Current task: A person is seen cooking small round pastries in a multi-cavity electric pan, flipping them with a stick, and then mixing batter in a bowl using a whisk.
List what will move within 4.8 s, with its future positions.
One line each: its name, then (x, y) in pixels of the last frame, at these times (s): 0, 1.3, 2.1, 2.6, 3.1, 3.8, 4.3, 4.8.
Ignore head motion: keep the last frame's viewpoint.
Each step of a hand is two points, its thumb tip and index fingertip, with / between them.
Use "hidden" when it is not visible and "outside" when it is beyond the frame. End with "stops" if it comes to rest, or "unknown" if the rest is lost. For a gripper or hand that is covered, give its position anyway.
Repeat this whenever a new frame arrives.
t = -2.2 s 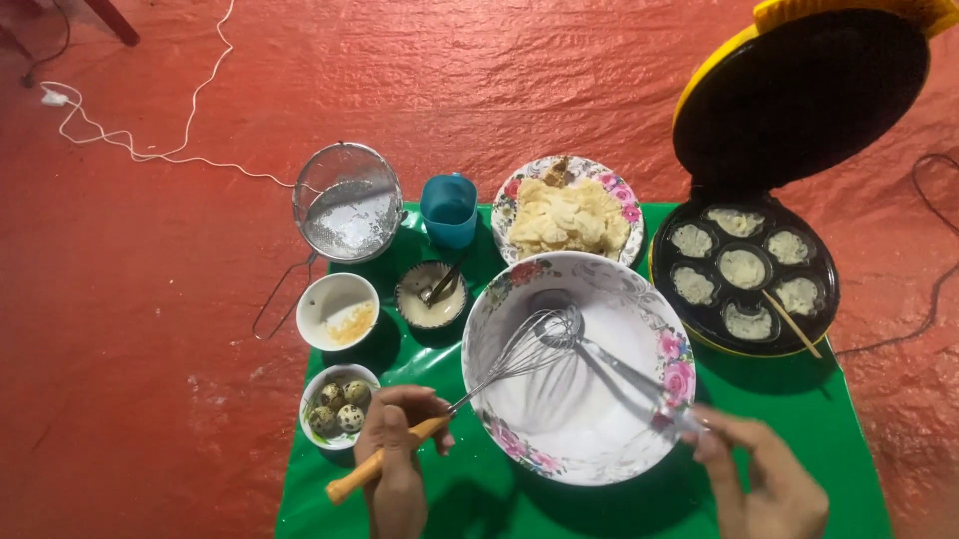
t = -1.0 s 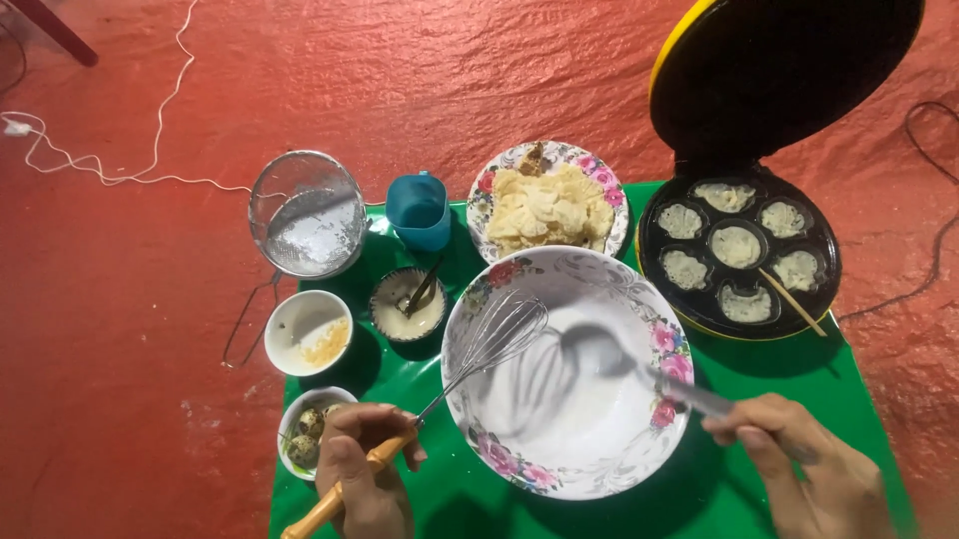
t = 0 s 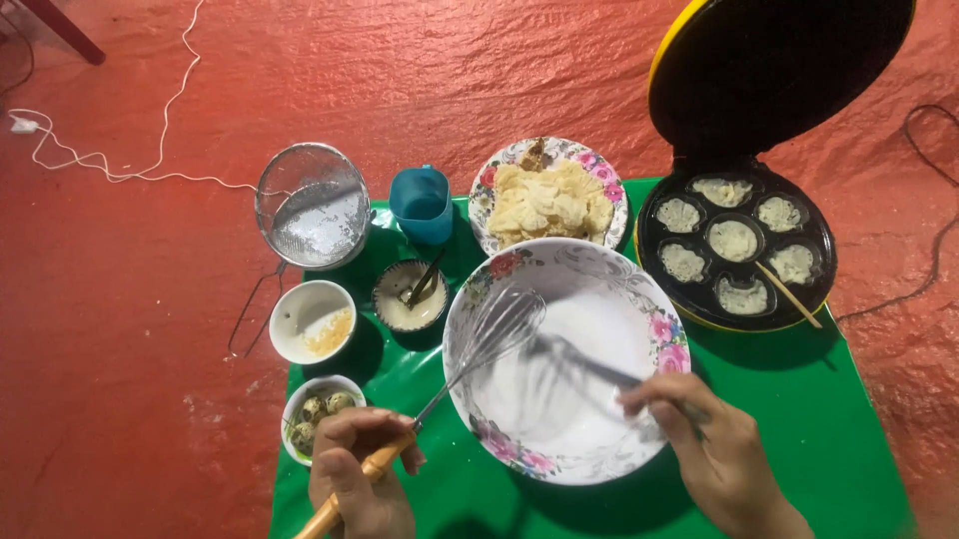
wire whisk with wooden handle: (429, 409) (433, 410) (427, 414) (436, 407) (449, 400) (458, 398) (454, 399) (436, 398)
metal ladle: (614, 376) (639, 342) (683, 342) (680, 373) (647, 379) (641, 385) stops
wooden stick: (788, 295) (788, 295) (788, 295) (788, 295) (788, 295) (786, 294) (768, 279) (723, 281)
left hand: (327, 448)/(386, 421) (333, 445)/(383, 417) (334, 437)/(386, 415) (333, 440)/(381, 419) (382, 443)/(392, 403) (420, 447)/(413, 399) (396, 453)/(402, 400) (370, 429)/(383, 409)
right hand: (668, 402)/(637, 401) (695, 373)/(671, 353) (768, 387)/(745, 366) (769, 383)/(744, 375) (716, 392)/(683, 387) (817, 331)/(828, 332) (798, 326)/(805, 310) (748, 302)/(737, 296)

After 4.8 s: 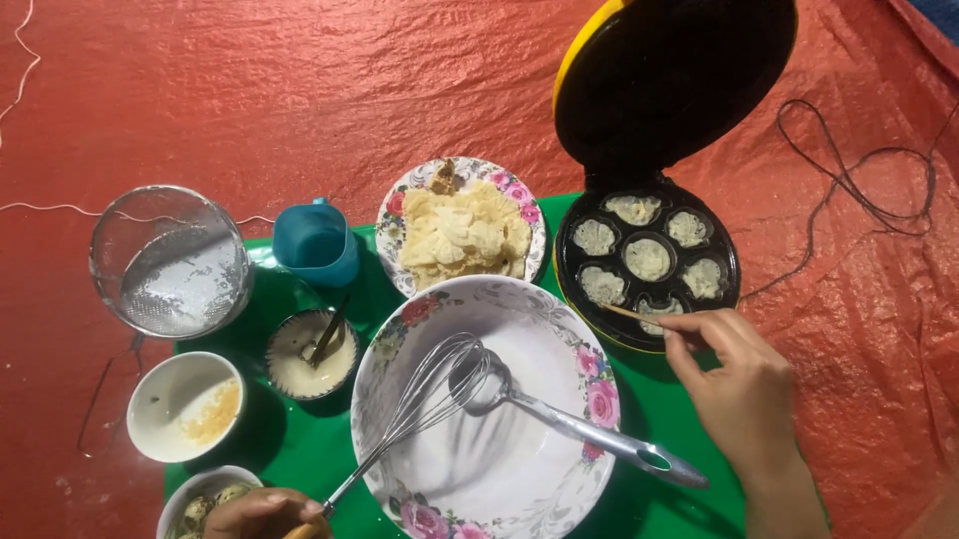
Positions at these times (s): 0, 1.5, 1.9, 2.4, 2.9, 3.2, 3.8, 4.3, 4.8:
wooden stick: (647, 319) (644, 317) (691, 327) (725, 340) (731, 338) (727, 288) (687, 281) (693, 258) (724, 229)
left hand: (276, 530)/(290, 502) outside/(267, 506) outside/(269, 507) outside/(277, 508) outside/(276, 506) outside/(270, 506) outside/(278, 508) outside/(272, 511) outside/(277, 503)
right hand: (672, 336)/(661, 331) (669, 336)/(676, 332) (714, 348)/(722, 349) (736, 356)/(742, 358) (751, 353)/(761, 349) (754, 307)/(763, 310) (703, 296)/(719, 299) (713, 277)/(721, 278) (743, 243)/(749, 247)

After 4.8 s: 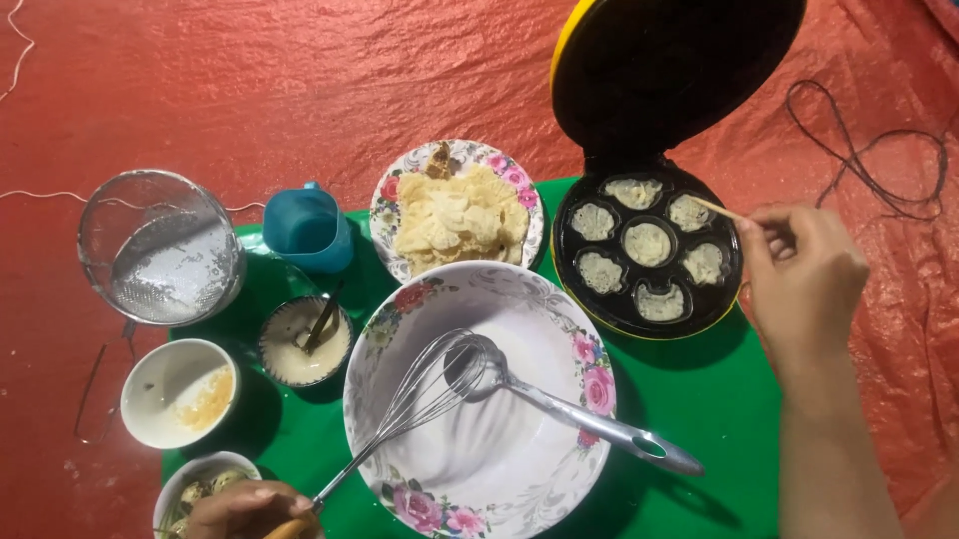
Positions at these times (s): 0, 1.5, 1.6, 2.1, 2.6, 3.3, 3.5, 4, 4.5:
wire whisk with wooden handle: (346, 470) (356, 467) (353, 469) (353, 468) (353, 471) (326, 490) (317, 503) outside outside
metal ladle: (572, 415) (572, 415) (572, 415) (572, 415) (572, 415) (572, 415) (572, 415) (578, 393) (585, 461)
wooden stick: (724, 211) (665, 198) (678, 204) (687, 197) (691, 198) (667, 319) (660, 356) (640, 451) (640, 451)
left hand: outside/(268, 489) outside/(273, 484) outside/(270, 484) outside/(273, 486) outside/(276, 485) outside/(262, 510) outside/(254, 525) outside outside
right hand: (743, 225)/(749, 229) (677, 208)/(684, 206) (682, 213)/(689, 212) (705, 213)/(710, 211) (713, 210)/(714, 210) (682, 457)/(693, 428) (642, 463)/(661, 400) (632, 427)/(635, 396) (651, 448)/(622, 456)

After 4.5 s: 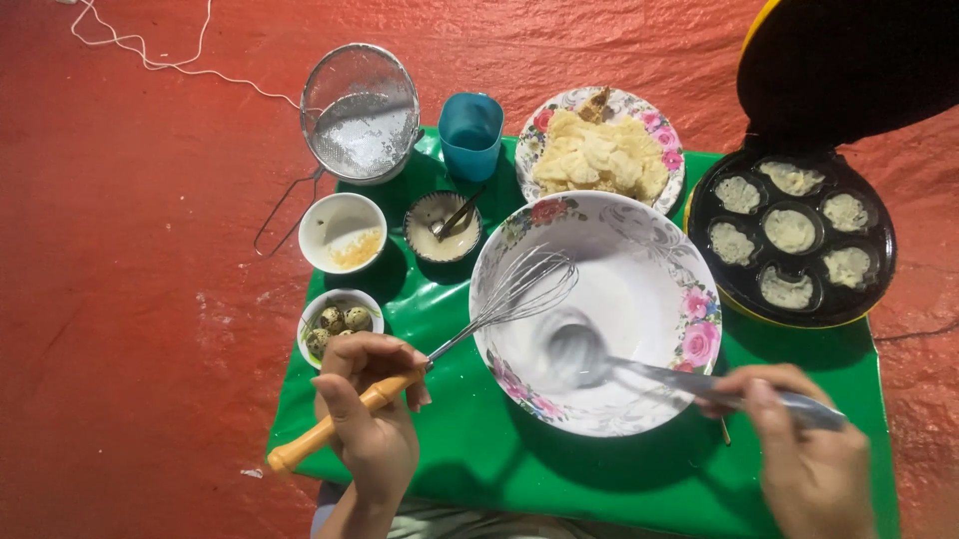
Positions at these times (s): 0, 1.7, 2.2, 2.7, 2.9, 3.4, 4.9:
wire whisk with wooden handle: (439, 353) (484, 274) (577, 325) (570, 325) (525, 299) (467, 300) (509, 301)
metal ladle: (682, 380) (657, 352) (635, 366) (614, 378) (649, 343) (645, 351) (601, 389)
left hand: (321, 380)/(396, 354) (440, 295)/(466, 296) (610, 392)/(621, 370) (613, 381)/(607, 368) (532, 332)/(525, 326) (390, 299)/(417, 289) (505, 357)/(508, 332)
right hand: (759, 381)/(720, 387) (680, 417)/(662, 384) unknown

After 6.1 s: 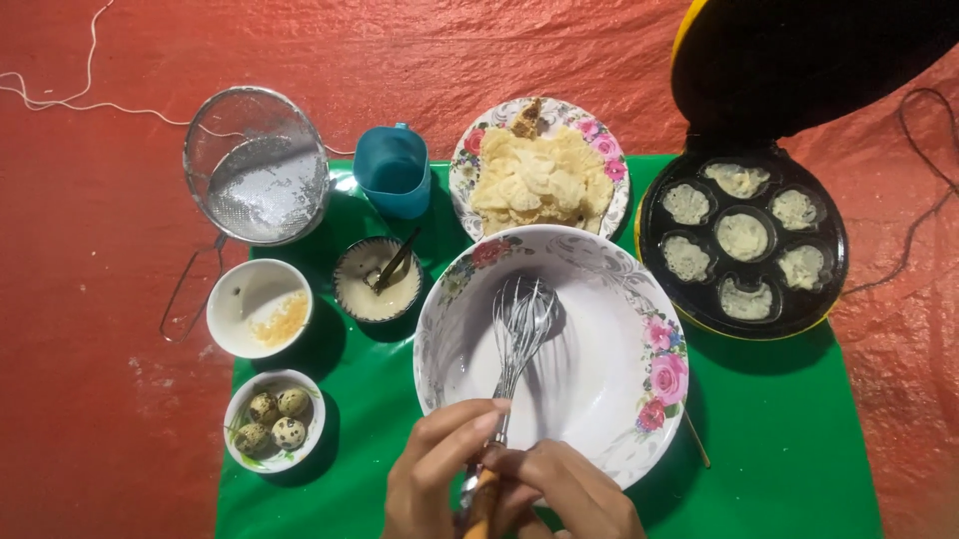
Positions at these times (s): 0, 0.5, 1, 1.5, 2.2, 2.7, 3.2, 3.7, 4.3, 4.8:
wire whisk with wooden handle: (501, 416) (500, 419) (580, 410) (723, 380) (771, 362) (770, 362) (774, 359) (621, 381) (491, 397) (394, 357)
metal ladle: (496, 412) (492, 404) (486, 393) (469, 363) (494, 367) (482, 334) (522, 380) (455, 455) (513, 443) (608, 390)
left hand: (521, 460)/(493, 420) (517, 486)/(466, 434) (516, 489)/(456, 424) (409, 397)/(439, 379) (456, 387)/(496, 400) (444, 389)/(490, 389) (488, 420)/(524, 416) outside/(498, 436) outside/(538, 422) (316, 398)/(369, 376)
right hand: (525, 481)/(479, 468) (494, 478)/(471, 488) (573, 475)/(580, 446) (829, 419)/(825, 407) (902, 383)/(877, 381) (900, 379)/(869, 385) (912, 386)/(878, 382) (667, 442)/(675, 420) (509, 528)/(498, 452) (651, 401)/(645, 402)

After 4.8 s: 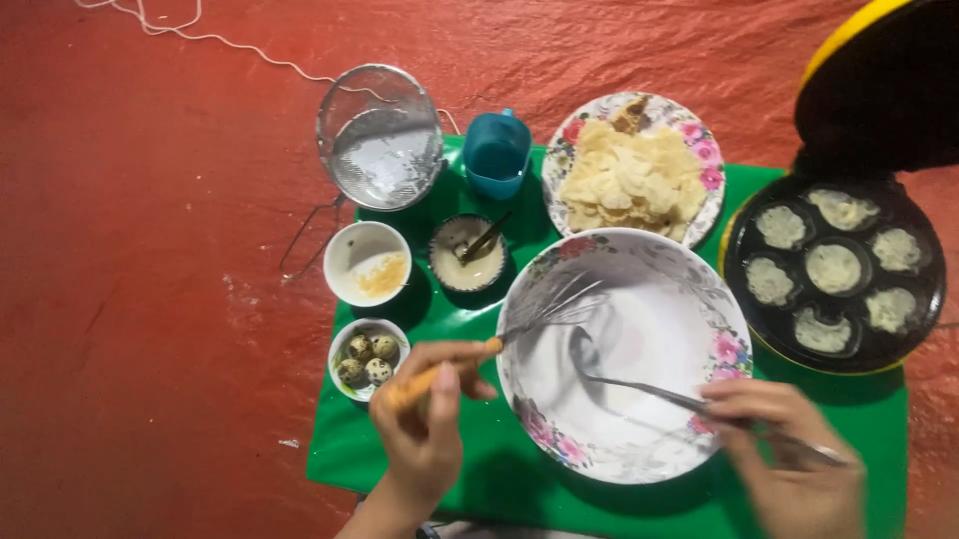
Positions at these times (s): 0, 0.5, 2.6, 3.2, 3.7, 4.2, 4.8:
metal ladle: (682, 400) (742, 390) (744, 375) stops
small white bowl with yellow granules: (367, 264) (367, 264) (622, 333) (600, 419) (555, 427) (554, 414) (555, 405)
thin toothpick: hidden hidden hidden (653, 438) (591, 452) (595, 431) (582, 441)
left hand: (448, 366)/(482, 352) (281, 317)/(329, 259) (576, 361)/(577, 285) (570, 437)/(560, 360) (536, 446)/(521, 363) (537, 435)/(515, 359) (541, 428)/(516, 357)
right hand: (714, 414)/(709, 414) (805, 390)/(805, 356) outside (679, 449)/(681, 454) (617, 471)/(626, 479) (609, 446)/(617, 457) (591, 462)/(591, 452)

